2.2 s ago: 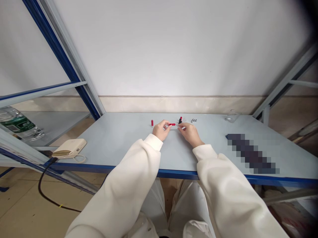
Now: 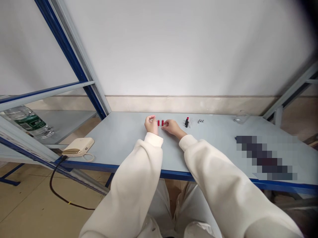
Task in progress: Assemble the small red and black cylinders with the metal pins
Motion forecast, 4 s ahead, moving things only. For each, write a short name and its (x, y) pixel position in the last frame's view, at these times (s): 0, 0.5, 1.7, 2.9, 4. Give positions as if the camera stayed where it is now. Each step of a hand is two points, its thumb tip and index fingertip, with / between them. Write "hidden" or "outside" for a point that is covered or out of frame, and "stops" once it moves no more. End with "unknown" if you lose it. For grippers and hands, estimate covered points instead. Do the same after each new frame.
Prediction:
small black cylinder: (186, 124) (187, 124) (180, 122) (184, 122) (167, 122)
left hand: (154, 120)/(154, 117) (185, 130)/(190, 121) (176, 123)/(177, 121) (179, 129)/(185, 118) (159, 120)/(160, 115)
right hand: (163, 128)/(163, 126) (194, 127)/(195, 128) (188, 128)/(185, 127) (183, 126)/(183, 125) (167, 127)/(167, 127)

